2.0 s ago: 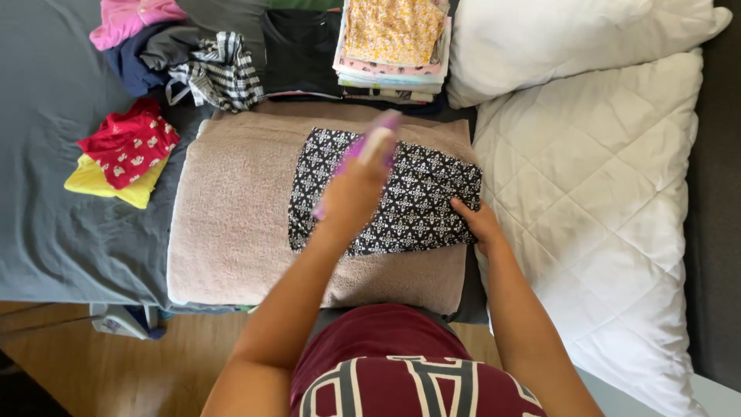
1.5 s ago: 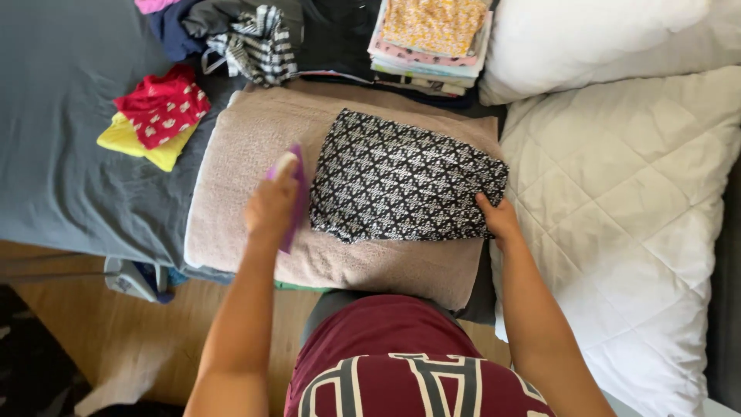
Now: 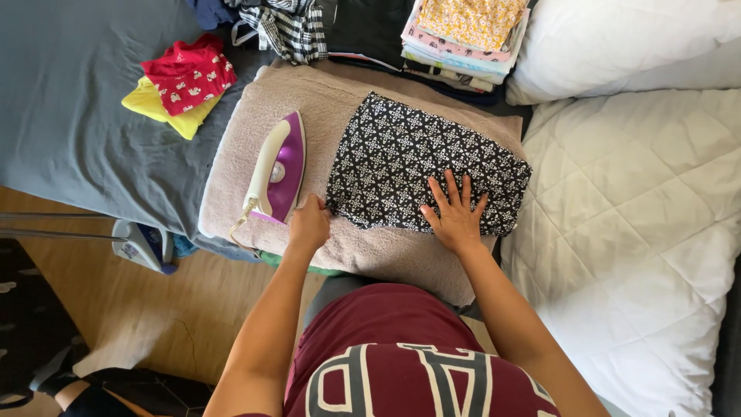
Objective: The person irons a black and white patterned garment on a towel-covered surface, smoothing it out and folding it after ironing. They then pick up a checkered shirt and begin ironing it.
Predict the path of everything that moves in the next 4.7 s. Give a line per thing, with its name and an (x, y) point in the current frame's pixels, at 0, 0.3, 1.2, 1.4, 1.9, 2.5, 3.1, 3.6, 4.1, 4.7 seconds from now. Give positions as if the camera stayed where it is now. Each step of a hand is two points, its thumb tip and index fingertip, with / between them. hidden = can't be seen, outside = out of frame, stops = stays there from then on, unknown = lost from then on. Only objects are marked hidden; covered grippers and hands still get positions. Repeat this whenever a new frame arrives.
purple and white iron: (276, 170) (281, 167) (363, 167) (315, 166) (292, 157) (300, 161) stops
black and white patterned garment: (424, 168) (425, 172) (437, 180) (426, 179) (431, 188) (441, 190) (554, 106) (421, 203) (420, 212) (425, 210)
left hand: (326, 214)/(322, 212) (291, 153)/(266, 128) (390, 158)/(381, 134) (329, 148)/(318, 129) (301, 137)/(288, 119) (467, 155)/(469, 132) (502, 58)/(504, 46) (385, 230)/(364, 221) (378, 214)/(365, 212) (374, 201)/(365, 186)
right hand: (423, 209)/(431, 181) (442, 205)/(447, 180) (501, 194)/(511, 202) (516, 194)/(515, 203) (499, 221)/(483, 229) (448, 224)/(444, 230) (592, 173)/(597, 158) (449, 244)/(456, 249) (461, 215)/(466, 210) (465, 224)/(478, 205)

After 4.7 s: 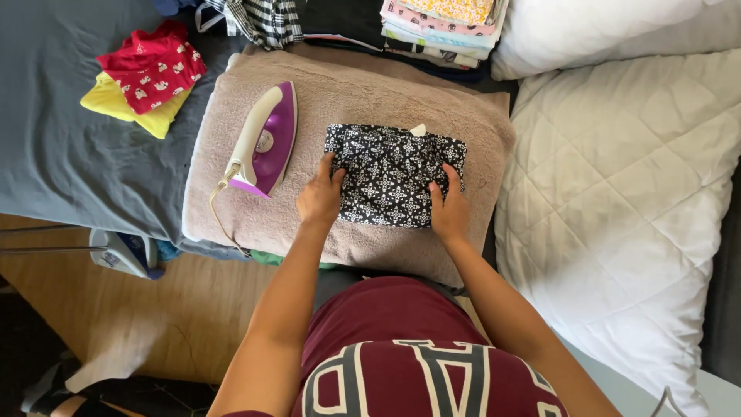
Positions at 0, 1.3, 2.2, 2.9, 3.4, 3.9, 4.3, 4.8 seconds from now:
purple and white iron: (264, 141) (355, 157) (340, 208) (297, 170) (257, 153) (243, 169) stops
black and white patterned garment: (394, 176) (409, 170) (409, 168) (399, 166) (383, 162) (390, 75) (383, 150) (389, 155)
left hand: (342, 171)/(333, 157) (370, 151)/(352, 119) (351, 202)/(344, 182) (312, 156)/(291, 146) (286, 134)/(257, 108) (324, 64)/(378, 69) (316, 146)/(297, 138) (322, 142)/(315, 123)
right hand: (434, 186)/(445, 166) (420, 177)/(450, 161) (436, 180)/(455, 170) (439, 194)/(436, 201) (411, 181)/(412, 179) (405, 131)/(399, 74) (342, 216)/(354, 169) (441, 149)/(458, 143)

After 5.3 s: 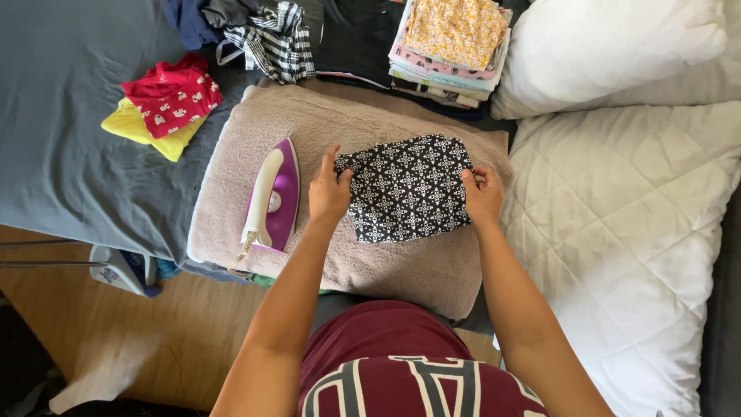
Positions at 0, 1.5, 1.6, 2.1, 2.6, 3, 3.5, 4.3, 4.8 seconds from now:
purple and white iron: (273, 197) (340, 199) (338, 185) (400, 191) (310, 185) (395, 173) (338, 181) (299, 188) (299, 189)
black and white patterned garment: (408, 188) (418, 186) (416, 187) (420, 186) (413, 184) (414, 190) (410, 190) (426, 176) (419, 172)
left hand: (349, 173)/(339, 146) (351, 180)/(334, 161) (349, 167)/(329, 147) (436, 194)/(437, 170) (316, 159)/(303, 144) (418, 172)/(426, 151) (361, 167)/(353, 146) (307, 168)/(294, 152) (306, 170)/(293, 153)
right hand: (463, 168)/(471, 170) (462, 187)/(466, 198) (466, 186)/(468, 196) (474, 184)/(472, 191) (471, 182)/(471, 196) (462, 188)/(469, 195) (459, 193)/(465, 200) (474, 168)/(462, 159) (384, 228)/(365, 192)

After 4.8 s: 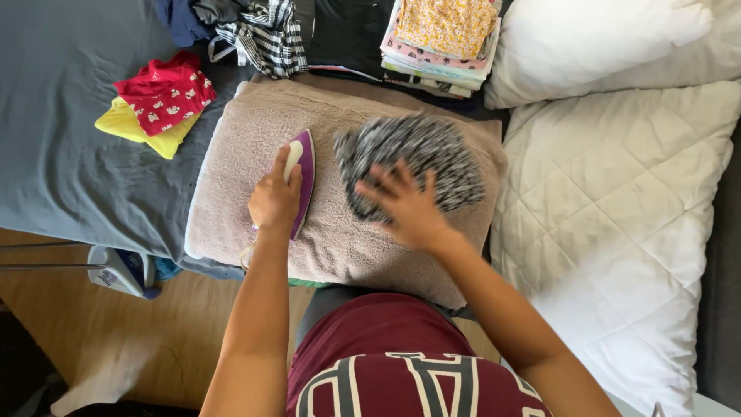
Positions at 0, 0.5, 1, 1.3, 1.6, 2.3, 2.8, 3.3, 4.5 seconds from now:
purple and white iron: (292, 185) (331, 152) (358, 197) (292, 178) (283, 177) (276, 179) stops
black and white patterned garment: (409, 166) (398, 185) (404, 186) (401, 188) (400, 190) (412, 177) (399, 217) stops
left hand: (298, 166)/(285, 150) (349, 148)/(339, 124) (375, 192)/(370, 169) (307, 162)/(290, 140) (308, 154)/(292, 137) (361, 165)/(350, 161) (355, 103)/(341, 99) (386, 37)/(373, 69) (414, 25)/(397, 51)
right hand: (376, 222)/(356, 187) (445, 194)/(456, 191) (449, 194)/(464, 196) (441, 180)/(461, 189) (425, 184)/(451, 183) (447, 193)/(469, 169) (500, 139)/(500, 148) (505, 56)/(490, 93) (481, 64)/(484, 76)

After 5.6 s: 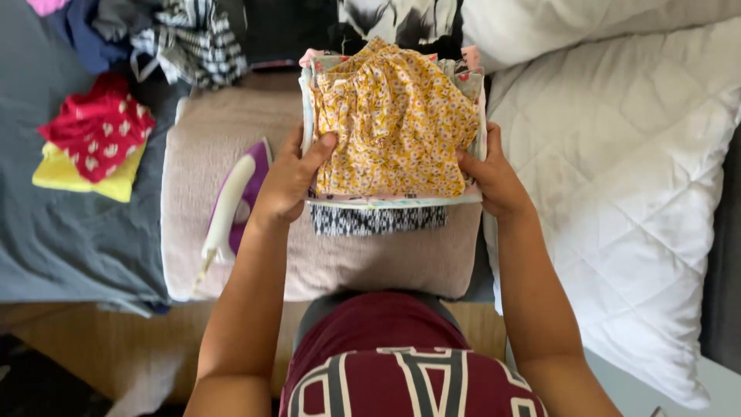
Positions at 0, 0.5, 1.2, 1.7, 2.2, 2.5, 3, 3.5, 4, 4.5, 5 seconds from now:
black and white patterned garment: (380, 219) (380, 219) (386, 230) (390, 228) hidden hidden hidden hidden (332, 46) (332, 46) hidden
stack of folded clothes with yellow floral top: (393, 125) (395, 170) (386, 164) (388, 160) (385, 32) (386, 10) (388, 16) outside stops
black and white checkered shirt: (193, 43) (193, 43) (193, 43) (193, 43) (193, 43) (193, 43) (193, 43) (193, 43) (193, 43) (182, 34) (260, 104)
left hand: (333, 136)/(322, 119) (362, 189)/(337, 164) (356, 182)/(325, 166) (341, 165)/(338, 172) (332, 28)/(333, 42) outside/(332, 9) (330, 4)/outside (247, 65)/(234, 57) (214, 93)/(200, 86) (207, 66)/(191, 64) (273, 237)/(303, 211)
right hand: (450, 152)/(473, 130) (444, 191)/(479, 161) (427, 183)/(461, 158) (433, 171)/(431, 178) (429, 44)/(440, 41) (429, 13)/(433, 16) (426, 25)/(467, 10) (322, 86)/(321, 61) (262, 119)/(252, 107) (237, 110)/(237, 104) (337, 87)/(334, 86)

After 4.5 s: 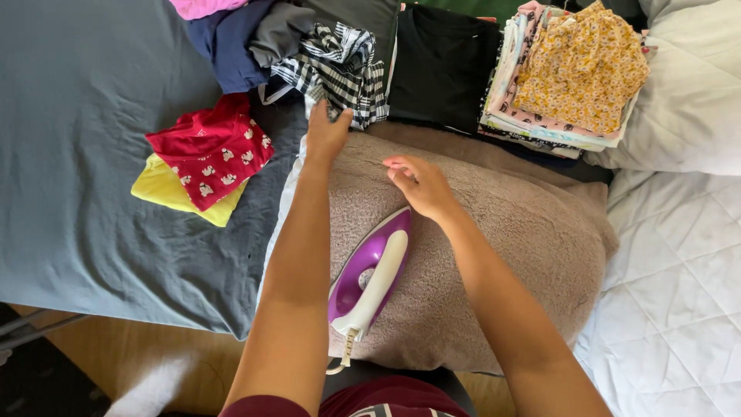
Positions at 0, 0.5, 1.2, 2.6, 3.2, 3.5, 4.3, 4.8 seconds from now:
purple and white iron: (369, 275) (369, 275) (369, 275) (369, 275) (369, 275) (381, 285) (410, 309) (365, 286)
black and white checkered shirt: (338, 75) (478, 211) (520, 287) (513, 296) outside (608, 386) (526, 264) (529, 272)
left hand: (351, 110)/(327, 100) (522, 390)/(538, 355) (516, 298)/(484, 247) (408, 335)/(423, 305) outside (665, 330)/(653, 289) (392, 294)/(423, 265) (373, 278)/(357, 249)
right hand: (388, 171)/(384, 162) (520, 185)/(500, 174) (553, 279)/(569, 270) (529, 307)/(526, 297) outside outside (531, 349)/(520, 313) (556, 317)/(538, 311)

